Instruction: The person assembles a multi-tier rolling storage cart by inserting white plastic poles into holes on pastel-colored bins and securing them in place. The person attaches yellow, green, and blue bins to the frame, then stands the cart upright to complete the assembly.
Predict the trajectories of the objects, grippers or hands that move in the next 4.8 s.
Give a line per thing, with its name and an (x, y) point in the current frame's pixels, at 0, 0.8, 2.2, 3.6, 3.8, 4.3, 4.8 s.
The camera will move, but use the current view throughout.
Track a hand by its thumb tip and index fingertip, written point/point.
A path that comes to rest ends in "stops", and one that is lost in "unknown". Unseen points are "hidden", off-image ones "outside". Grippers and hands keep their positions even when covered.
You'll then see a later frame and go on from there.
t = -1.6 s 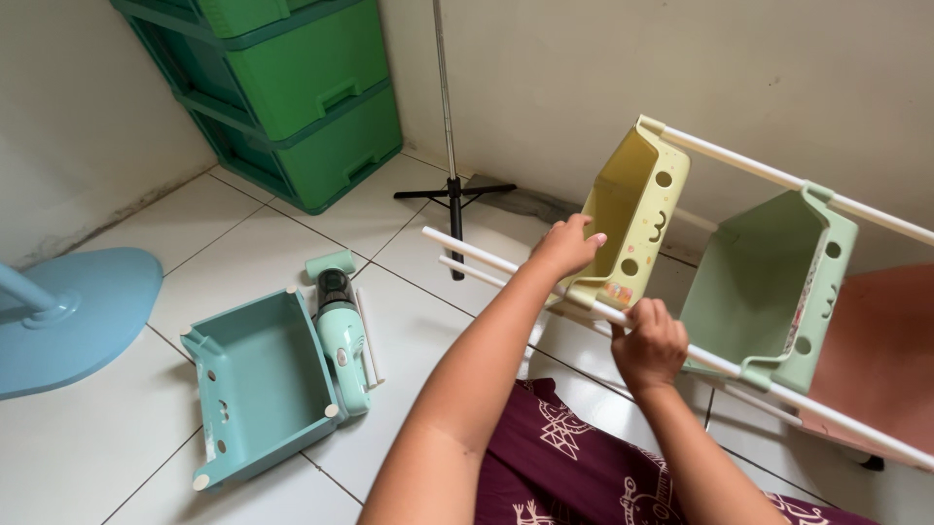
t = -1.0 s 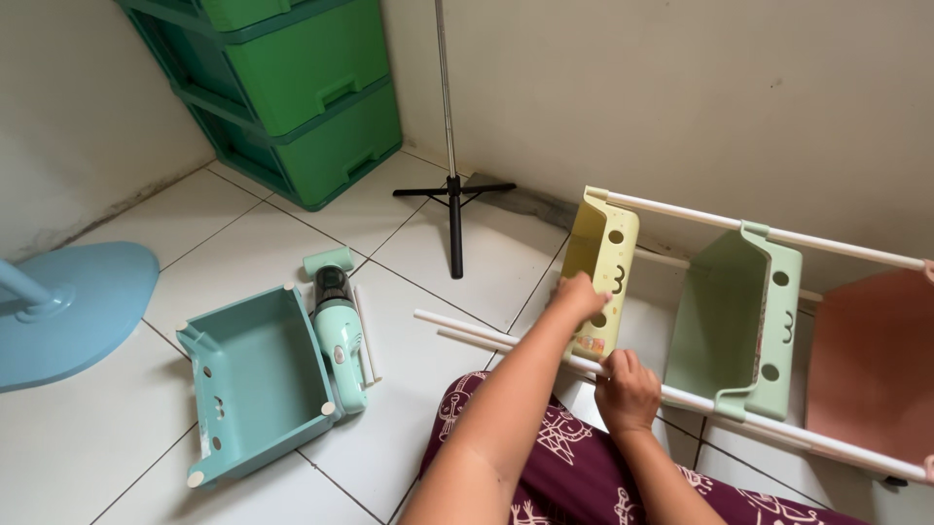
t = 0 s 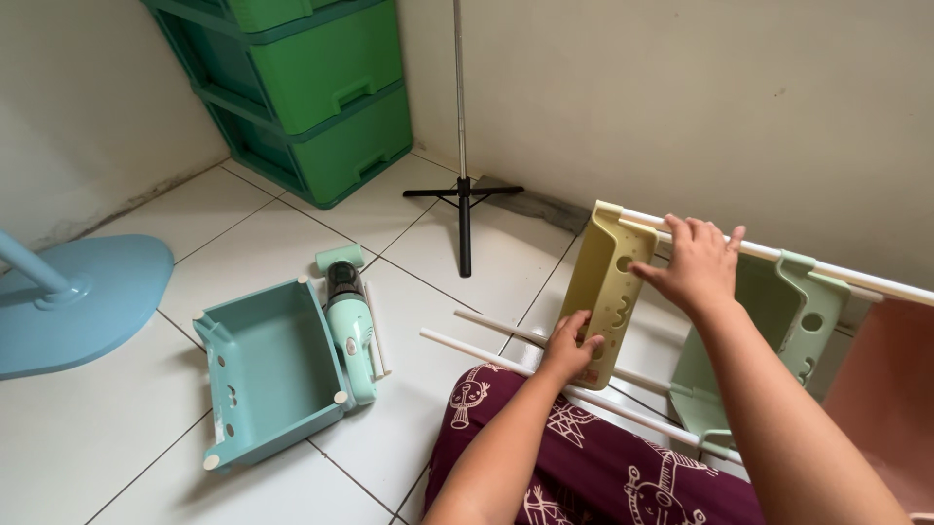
storage cart frame with yellow, green and pink bins: (744, 343) (752, 336) (715, 323) (734, 336) stops
white plastic pole: (378, 327) (378, 327) (378, 327) (499, 178) (524, 175) (497, 176) (521, 214)
white plastic pole: (371, 330) (371, 330) (371, 330) (479, 179) (493, 179) (574, 202) (562, 234)
left hand: (600, 340)/(591, 312) (564, 346)/(557, 325) (404, 359)/(389, 351) (525, 245)/(526, 234) (549, 246)/(550, 236) (537, 255)/(535, 252) (506, 285)/(514, 283)
right hand: (635, 267)/(678, 210) (625, 287)/(660, 255) (591, 332)/(640, 316) (571, 293)/(579, 283) (555, 295)/(564, 272) (592, 278)/(599, 269) (600, 289)/(610, 285)

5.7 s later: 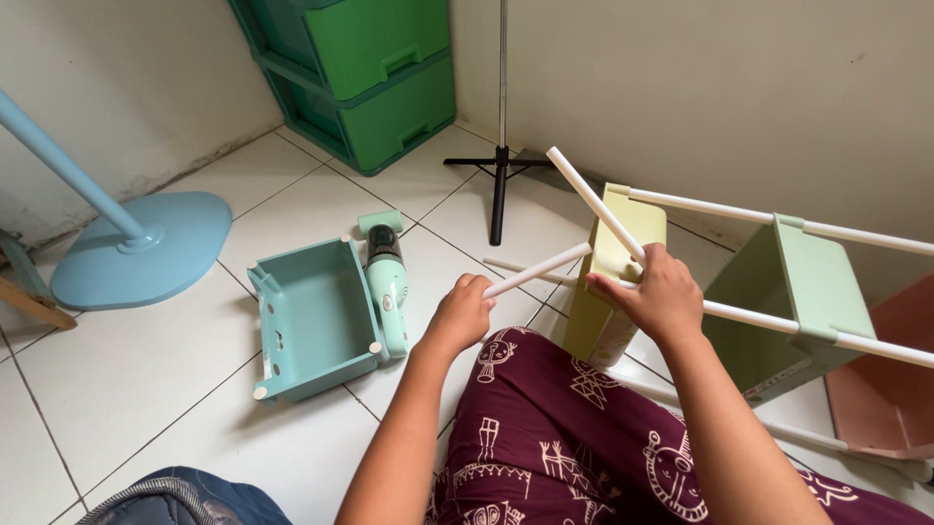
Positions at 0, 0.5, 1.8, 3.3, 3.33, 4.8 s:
storage cart frame with yellow, green and pink bins: (773, 314) (779, 312) (776, 306) (758, 291) stops
white plastic pole: (533, 273) (526, 288) (514, 262) (515, 256) stops
white plastic pole: (598, 207) (597, 207) (582, 221) (573, 253) (574, 253) (598, 198)
left hand: (494, 298)/(490, 286) (496, 296)/(499, 283) (530, 273)/(523, 266) (549, 286)/(526, 286) (550, 287)/(527, 286) (599, 253)/(575, 218)
right hand: (588, 281)/(645, 266) (587, 282)/(644, 268) (589, 297)/(637, 264) (597, 307)/(640, 278) (597, 307)/(640, 279) (639, 243)/(658, 249)

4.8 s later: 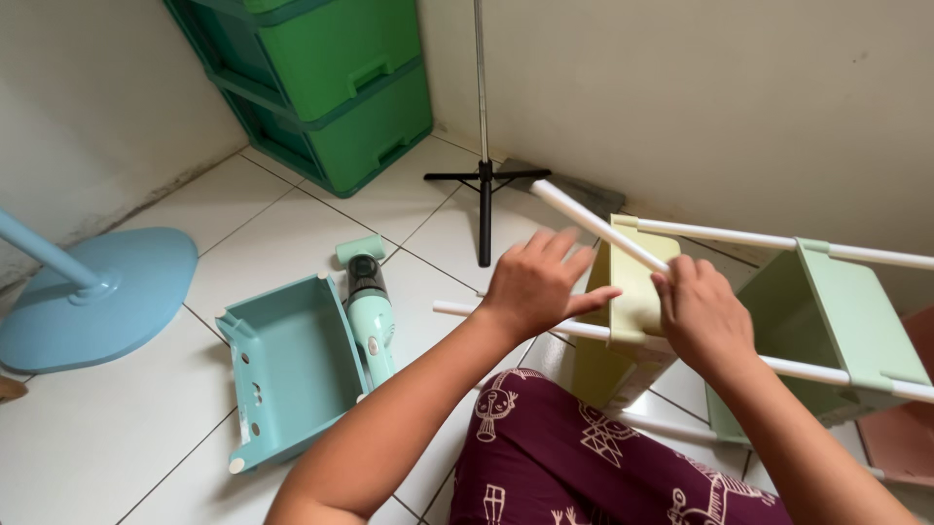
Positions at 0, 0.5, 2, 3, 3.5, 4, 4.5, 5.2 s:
storage cart frame with yellow, green and pink bins: (800, 338) (784, 332) (771, 347) (812, 401) (845, 416) (833, 415) (819, 373) (840, 362)
white plastic pole: (521, 319) (521, 319) (521, 319) (521, 319) (521, 319) (521, 319) (521, 319) (567, 357)
white plastic pole: (604, 230) (516, 212) (521, 203) (520, 284) (539, 307) (549, 299) (547, 250) (629, 239)
left hand: (613, 299)/(582, 258) (550, 228)/(556, 221) (567, 239)/(569, 240) (590, 273)/(591, 272) (607, 301)/(577, 279) (608, 305)/(580, 297) (581, 259)/(576, 247) (663, 302)/(622, 307)
right hand: (654, 278)/(674, 282) (607, 242)/(631, 208) (607, 271)/(614, 240) (618, 314)/(626, 271) (626, 319)/(649, 283) (626, 322)/(649, 289) (626, 322)/(636, 274) (652, 372)/(656, 302)

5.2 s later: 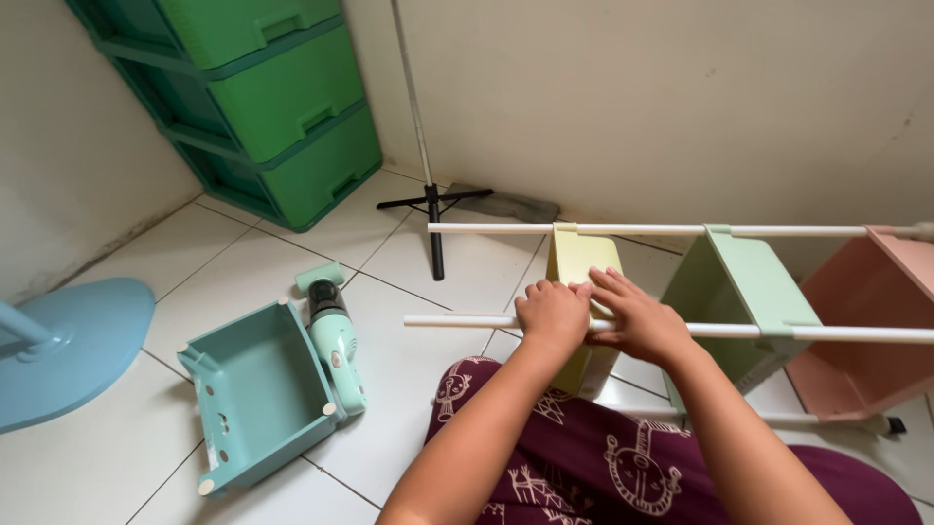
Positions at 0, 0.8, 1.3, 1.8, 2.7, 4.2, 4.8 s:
storage cart frame with yellow, green and pink bins: (730, 314) (746, 310) stops
white plastic pole: (489, 322) (512, 309) (508, 307) (508, 307) (510, 307) (498, 304) (499, 305)
left hand: (587, 284)/(556, 295) (595, 274)/(574, 286) (594, 273)/(574, 285) (592, 273)/(573, 286) (591, 274)/(572, 286) (552, 289)/(541, 307) (550, 284)/(544, 309)
right hand: (584, 346)/(582, 285) (593, 331)/(600, 276) (590, 328)/(598, 276) (590, 326)/(599, 274) (589, 326)/(597, 275) (587, 325)/(587, 275) (586, 325)/(587, 273)

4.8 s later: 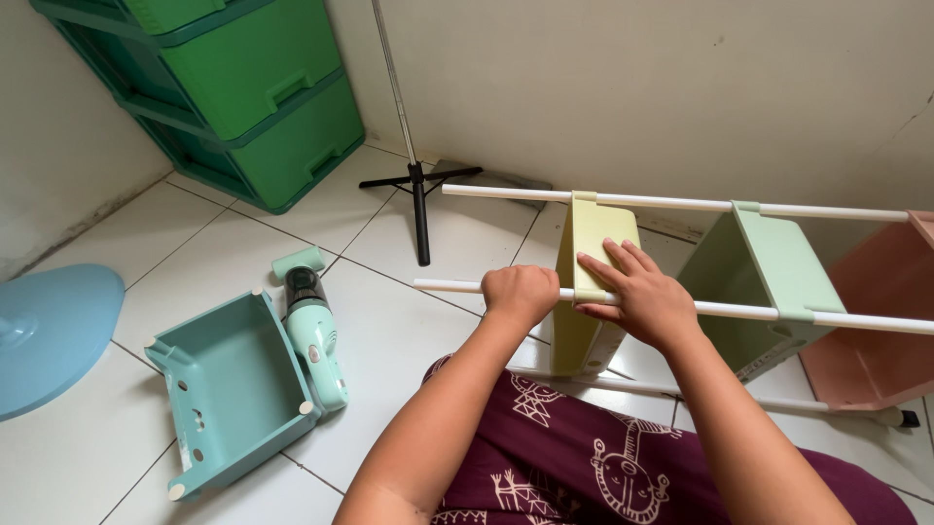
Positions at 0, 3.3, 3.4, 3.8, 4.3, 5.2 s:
storage cart frame with yellow, green and pink bins: (747, 292) (742, 304) (742, 304) (742, 304) (759, 300) (702, 295)
white plastic pole: (489, 289) hidden hidden (496, 301) (500, 293) (515, 296)
right hand: (580, 311)/(581, 257) (609, 130)/(620, 78) (606, 148)/(617, 98) (586, 273)/(601, 236) (569, 317)/(597, 249) (584, 319)/(606, 251)

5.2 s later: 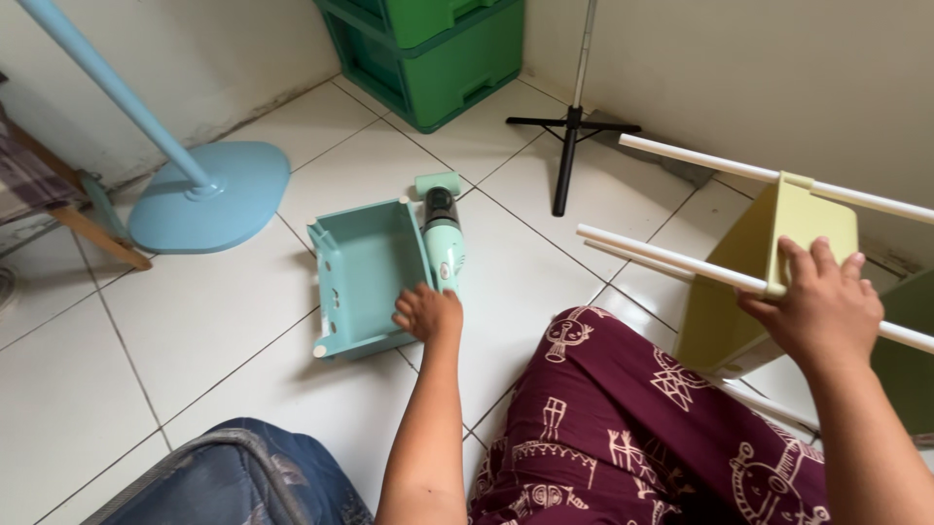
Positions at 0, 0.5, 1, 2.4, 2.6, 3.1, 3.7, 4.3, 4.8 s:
storage cart frame with yellow, green and pink bins: (876, 321) (893, 323) (909, 336) outside outside outside outside outside outside
light blue plastic bin: (371, 277) (366, 249) (488, 165) (574, 219) (588, 222) (606, 219) (604, 234) stops
left hand: (448, 289)/(424, 286) (420, 275)/(412, 271) (462, 130)/(471, 159) (586, 124)/(589, 145) (603, 136)/(594, 163) (592, 191)/(582, 216) (598, 177)/(597, 198) (595, 176)/(591, 191) (593, 177)/(591, 192)
right hand: (735, 305)/(789, 239) (740, 302)/(793, 240) (739, 301)/(795, 242) (742, 306)/(793, 250) (744, 307)/(793, 251) (753, 302)/(801, 248) (763, 304)/(807, 252) (763, 308)/(807, 254) (767, 301)/(811, 249)

